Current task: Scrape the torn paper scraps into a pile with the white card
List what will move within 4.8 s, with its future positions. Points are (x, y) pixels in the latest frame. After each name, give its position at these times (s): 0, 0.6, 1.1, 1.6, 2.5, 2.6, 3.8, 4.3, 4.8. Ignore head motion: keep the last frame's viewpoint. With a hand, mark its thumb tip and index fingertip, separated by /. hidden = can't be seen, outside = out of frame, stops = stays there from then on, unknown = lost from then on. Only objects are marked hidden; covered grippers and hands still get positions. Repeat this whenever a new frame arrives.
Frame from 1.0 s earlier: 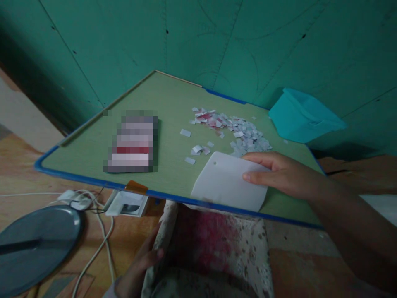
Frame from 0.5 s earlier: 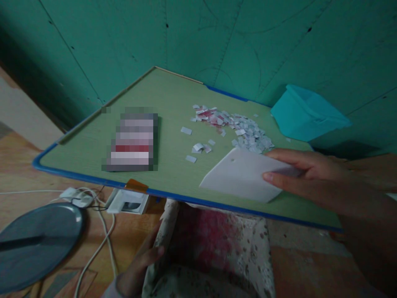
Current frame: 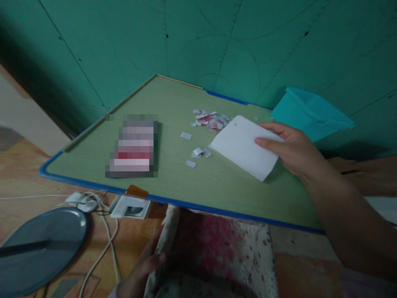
white plastic card: (246, 147) (246, 157) (244, 154) (245, 159) (250, 166) (252, 166) (256, 167) (257, 168) (251, 165)
small cluster of torn paper scraps: (199, 154) (202, 152) (199, 152) (200, 152) (201, 162) stops
right hand: (255, 140)/(254, 128) (253, 146)/(251, 137) (252, 143)/(252, 135) (253, 148)/(252, 138) (257, 154)/(252, 143) (259, 153)/(254, 142) (264, 154)/(257, 144) (263, 154)/(256, 144) (261, 153)/(256, 140)

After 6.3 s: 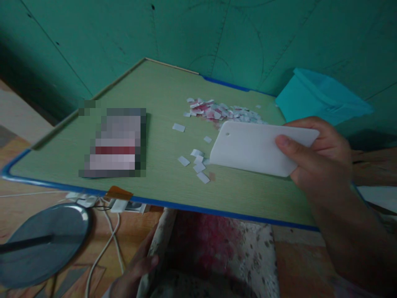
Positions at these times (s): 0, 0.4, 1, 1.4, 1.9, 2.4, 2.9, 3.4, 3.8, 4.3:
white plastic card: (259, 148) (259, 156) (257, 158) (256, 162) (259, 141) (255, 149) (249, 155) (257, 147) (254, 151) (250, 156)
right hand: (273, 139)/(279, 131) (275, 142)/(280, 137) (271, 142)/(277, 137) (270, 147)/(275, 140) (276, 128)/(282, 123) (268, 133)/(274, 127) (264, 139)/(268, 133) (272, 133)/(276, 127) (267, 135)/(273, 129) (264, 139)/(268, 133)

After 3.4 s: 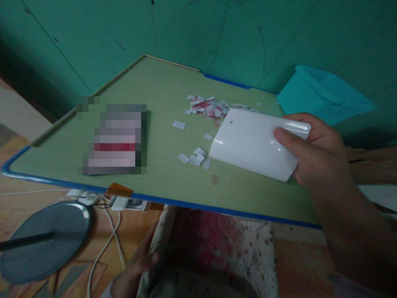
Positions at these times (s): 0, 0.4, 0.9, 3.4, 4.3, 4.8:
white plastic card: (259, 144) (255, 149) (252, 153) (252, 148) (242, 156) (252, 157)
floral fabric basket: (212, 253) (212, 254) (212, 254) (213, 254) (211, 255) (218, 258)
left hand: (158, 250)/(155, 239) (159, 249)/(161, 231) (159, 248)/(162, 221) (158, 249)/(164, 218) (158, 247)/(163, 224) (162, 254)/(169, 226)
right hand: (274, 130)/(278, 124) (269, 132)/(275, 126) (266, 136)/(269, 130) (270, 139)/(273, 129) (260, 145)/(261, 143) (266, 148)/(265, 142)

